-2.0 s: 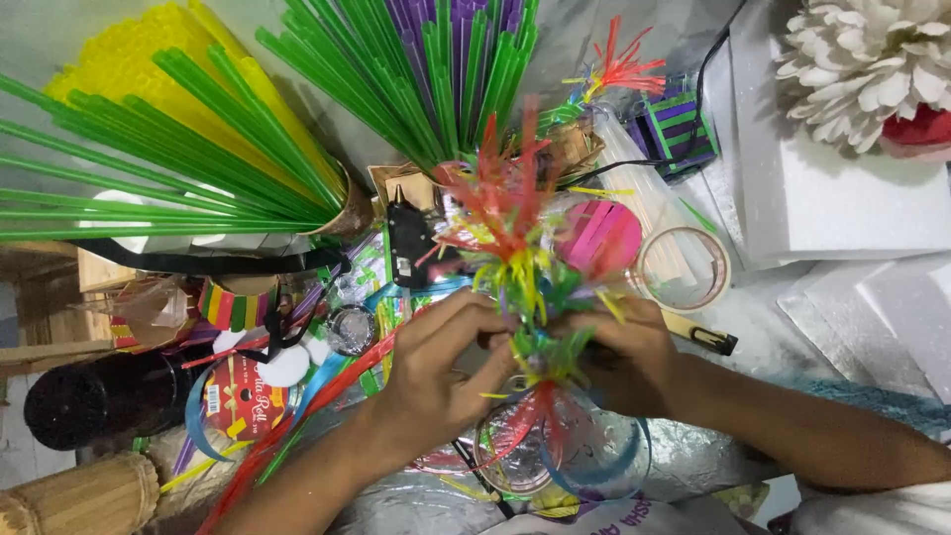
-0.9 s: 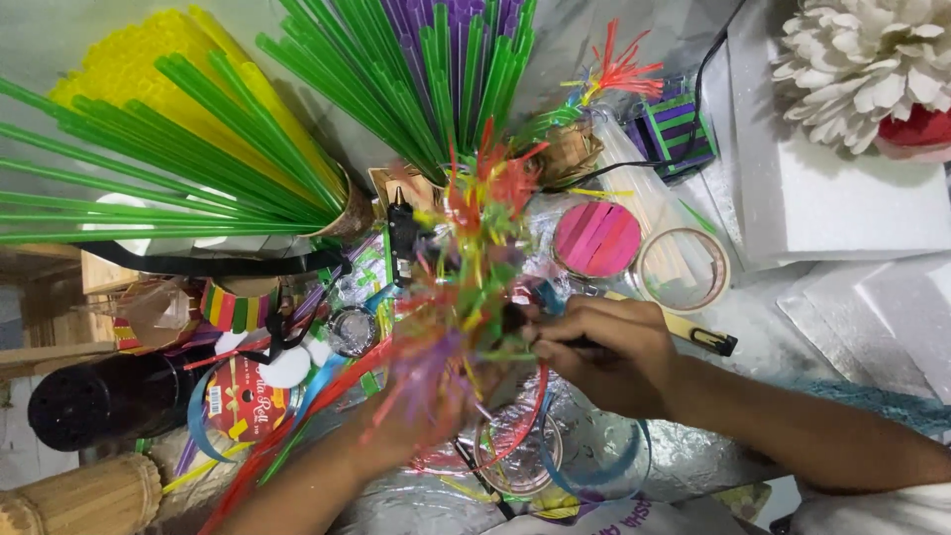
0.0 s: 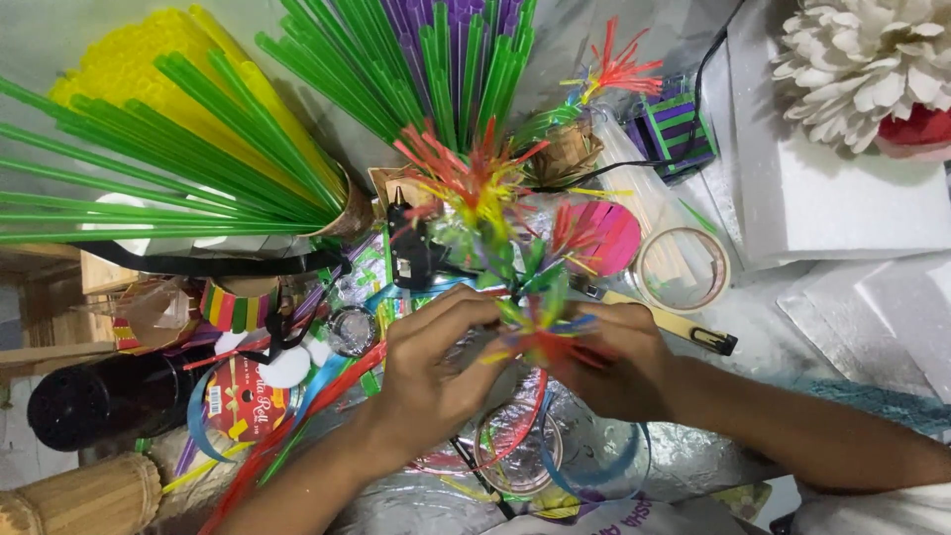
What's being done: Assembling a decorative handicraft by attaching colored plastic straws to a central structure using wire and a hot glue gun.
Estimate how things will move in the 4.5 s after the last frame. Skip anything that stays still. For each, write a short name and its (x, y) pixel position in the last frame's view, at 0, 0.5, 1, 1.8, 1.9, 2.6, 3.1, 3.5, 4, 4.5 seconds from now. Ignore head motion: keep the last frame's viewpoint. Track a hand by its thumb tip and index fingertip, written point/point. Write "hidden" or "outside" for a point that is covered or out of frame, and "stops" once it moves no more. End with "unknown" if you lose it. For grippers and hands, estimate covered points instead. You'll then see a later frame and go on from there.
multicolored straw flower bouquet with black-wrapped stem: (513, 260) (490, 253) (455, 267) (464, 235) (447, 242) (450, 362) (429, 307) (413, 306) (400, 336) (394, 300)
left hand: (513, 335)/(509, 327) (495, 340)/(511, 349) (490, 351)/(504, 357) (525, 323)/(538, 306) (529, 326)/(535, 314) (500, 374)/(522, 377) (502, 344)/(520, 341) (467, 307)/(478, 301) (508, 347)/(516, 333) (498, 350)/(521, 347)
right hand: (538, 359)/(541, 346) (539, 356)/(538, 357) (539, 349)/(532, 359) (555, 347)/(555, 339) (554, 346)/(553, 339) (546, 372)/(528, 373) (541, 362)/(533, 353) (535, 358)/(535, 349) (547, 354)/(548, 352) (545, 355)/(537, 347)

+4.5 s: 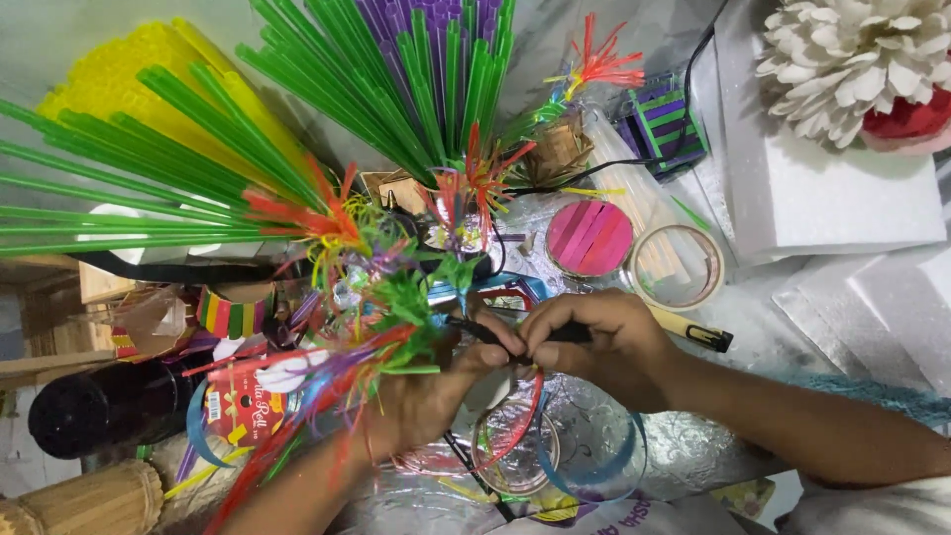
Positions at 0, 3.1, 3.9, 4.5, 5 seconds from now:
multicolored straw flower bouquet with black-wrapped stem: (386, 305) (374, 361) (345, 392) (347, 388) (354, 381)
left hand: (491, 352)/(514, 349) (538, 459)/(536, 438) (494, 374)/(499, 351) (502, 378)/(520, 349) (487, 381)/(498, 351)
right hand: (537, 356)/(529, 348) (544, 337)/(531, 340) (524, 363)/(520, 349) (534, 349)/(538, 354) (527, 357)/(521, 332)

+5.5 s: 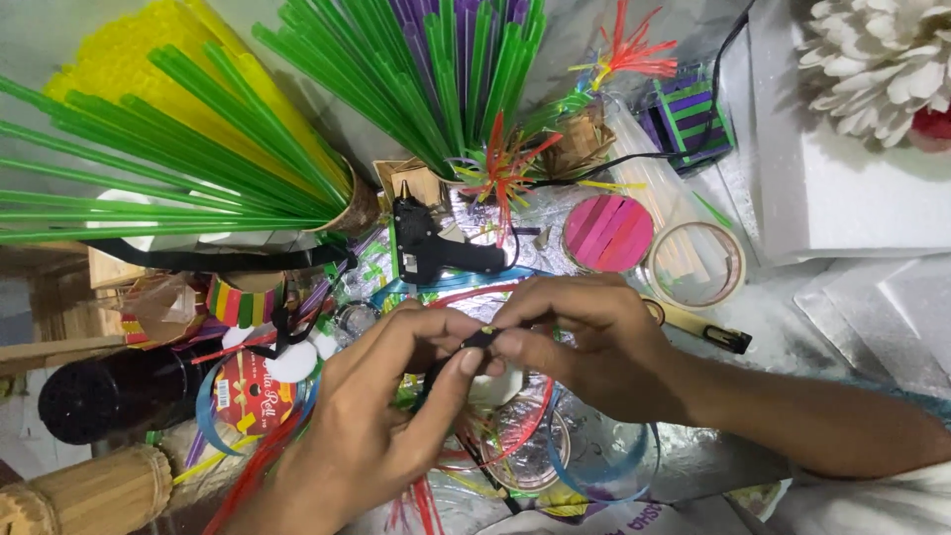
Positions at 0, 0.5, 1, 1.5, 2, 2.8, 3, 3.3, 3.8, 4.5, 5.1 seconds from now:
multicolored straw flower bouquet with black-wrapped stem: (423, 398) (428, 393) (392, 379) (364, 395) (326, 387) (400, 388) (398, 393) stops
black hot glue gun: (434, 250) (434, 250) (434, 250) (434, 250) (422, 244) (545, 323) (548, 316) (536, 310) (533, 309) (547, 322) (535, 314)
left hand: (467, 361)/(469, 330) (472, 356)/(486, 320) (391, 309)/(396, 290) (359, 310)/(356, 291) (306, 304)/(302, 282) (431, 302)/(435, 272) (435, 299)/(440, 270) (435, 296)/(439, 269) (434, 300)/(440, 272) (432, 300)/(437, 272) (439, 302)/(443, 276)
right hand: (502, 345)/(493, 340) (510, 354)/(510, 355) (742, 495)/(584, 494) (521, 417)/(511, 378) (452, 267)/(440, 217) (543, 309)/(538, 302) (550, 302)/(547, 308) (535, 302)/(542, 311) (526, 316)/(541, 300) (562, 294)/(574, 309) (525, 321)/(549, 309)

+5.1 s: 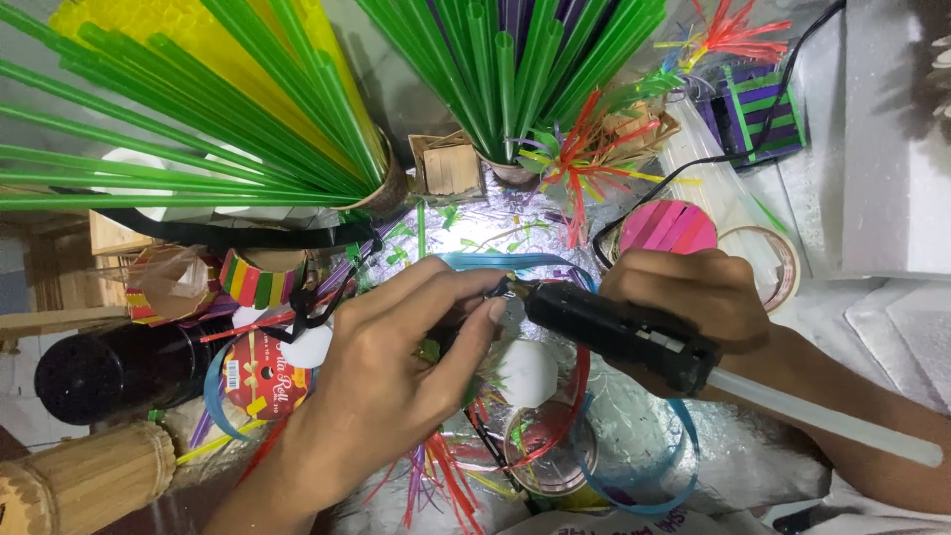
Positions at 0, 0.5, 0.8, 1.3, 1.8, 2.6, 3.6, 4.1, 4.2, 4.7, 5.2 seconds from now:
multicolored straw flower bouquet with black-wrapped stem: (449, 413) (448, 415) (451, 410) (351, 433) (378, 425) (467, 434) (477, 442) (388, 374) stops
black hot glue gun: (615, 330) (618, 333) (622, 333) (555, 309) (454, 222) (480, 240) stops
left hand: (497, 306)/(502, 276) (487, 306)/(491, 272) (491, 303)/(495, 271) (325, 331)/(316, 296) (369, 327)/(364, 298) (520, 361)/(528, 331) (551, 352)/(556, 328) (549, 356)/(538, 346) (550, 365)/(539, 352) (542, 365)/(546, 348) (548, 365)/(548, 340)
right hand: (591, 333)/(612, 318) (593, 330)/(616, 325) (596, 332)/(610, 327) (563, 358)/(552, 287) (487, 270)/(483, 258) (591, 317)/(567, 316) (590, 367)/(571, 350) (584, 354)/(559, 338) (575, 354)/(563, 336) (571, 342)/(568, 328) (581, 349)/(563, 332)

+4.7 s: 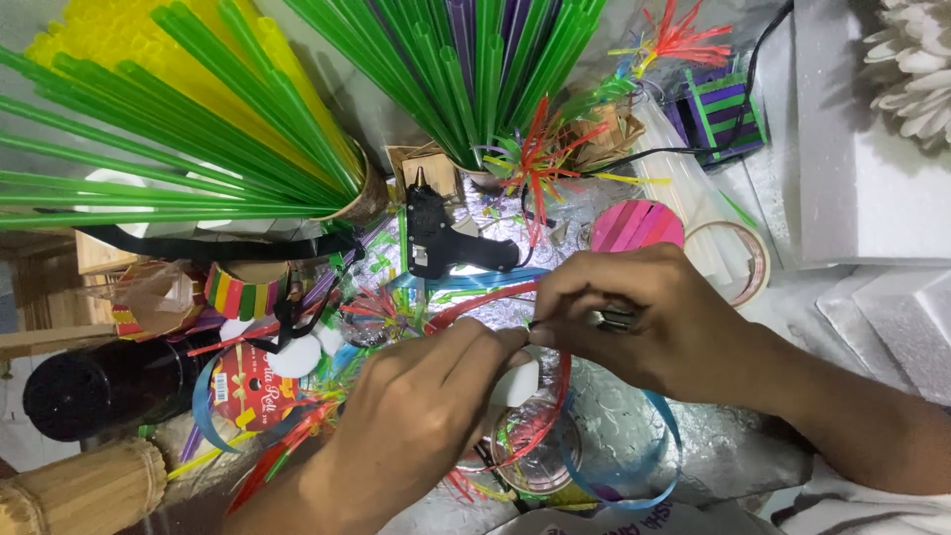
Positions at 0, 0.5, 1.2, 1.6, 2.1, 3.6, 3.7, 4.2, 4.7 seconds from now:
multicolored straw flower bouquet with black-wrapped stem: (354, 374) (355, 375) (419, 394) (458, 401) (462, 397) (513, 397) (514, 397) (499, 385) (511, 397)
left hand: (512, 360)/(517, 343) (516, 359)/(516, 335) (516, 343)/(512, 316) (509, 335)/(513, 304) (488, 329)/(513, 291) (530, 349)/(514, 261) (529, 348)/(512, 261) (505, 321)/(476, 248) (526, 346)/(521, 289)
right hand: (539, 336)/(537, 323) (547, 341)/(531, 327) (555, 324)/(530, 307) (553, 324)/(546, 312) (638, 291)/(636, 309) (543, 336)/(542, 324) (543, 334)/(543, 322) (560, 309)/(553, 309) (561, 333)/(544, 301)

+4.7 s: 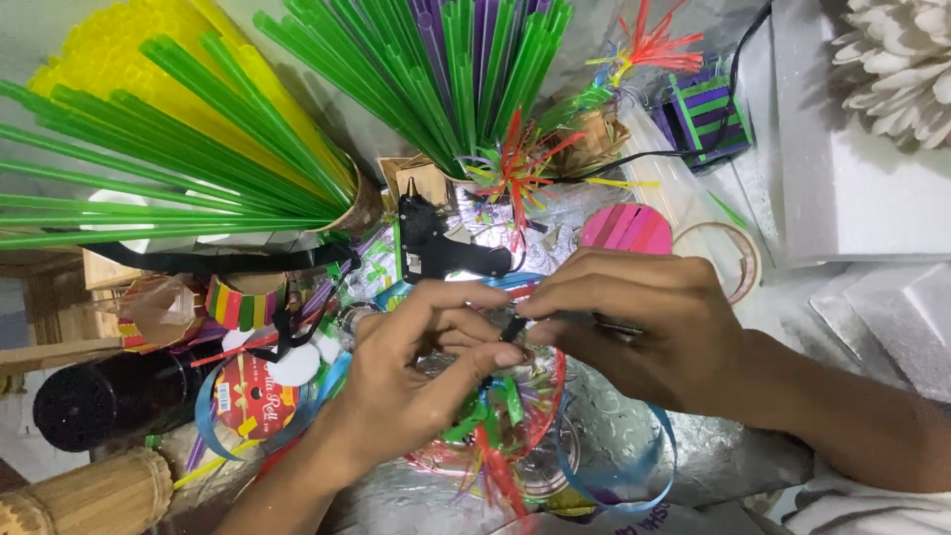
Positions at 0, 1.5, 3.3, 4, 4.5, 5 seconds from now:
multicolored straw flower bouquet with black-wrapped stem: (495, 401) (502, 403) (443, 307) (373, 199) (402, 185) (429, 135)
pair of red-tipped straw flower sprigs: (584, 104) (584, 104) (584, 104) (578, 102) (591, 102) (854, 176)
left hand: (510, 351)/(504, 296) (508, 346)/(509, 331) (441, 340)/(470, 300) (418, 282)/(396, 261) (430, 256)/(418, 242) (446, 193)/(447, 187)
right hand: (540, 337)/(524, 307) (510, 370)/(495, 352) (511, 339)/(527, 308) (530, 212)/(533, 161) (547, 178)/(552, 132) (855, 228)/(779, 162)

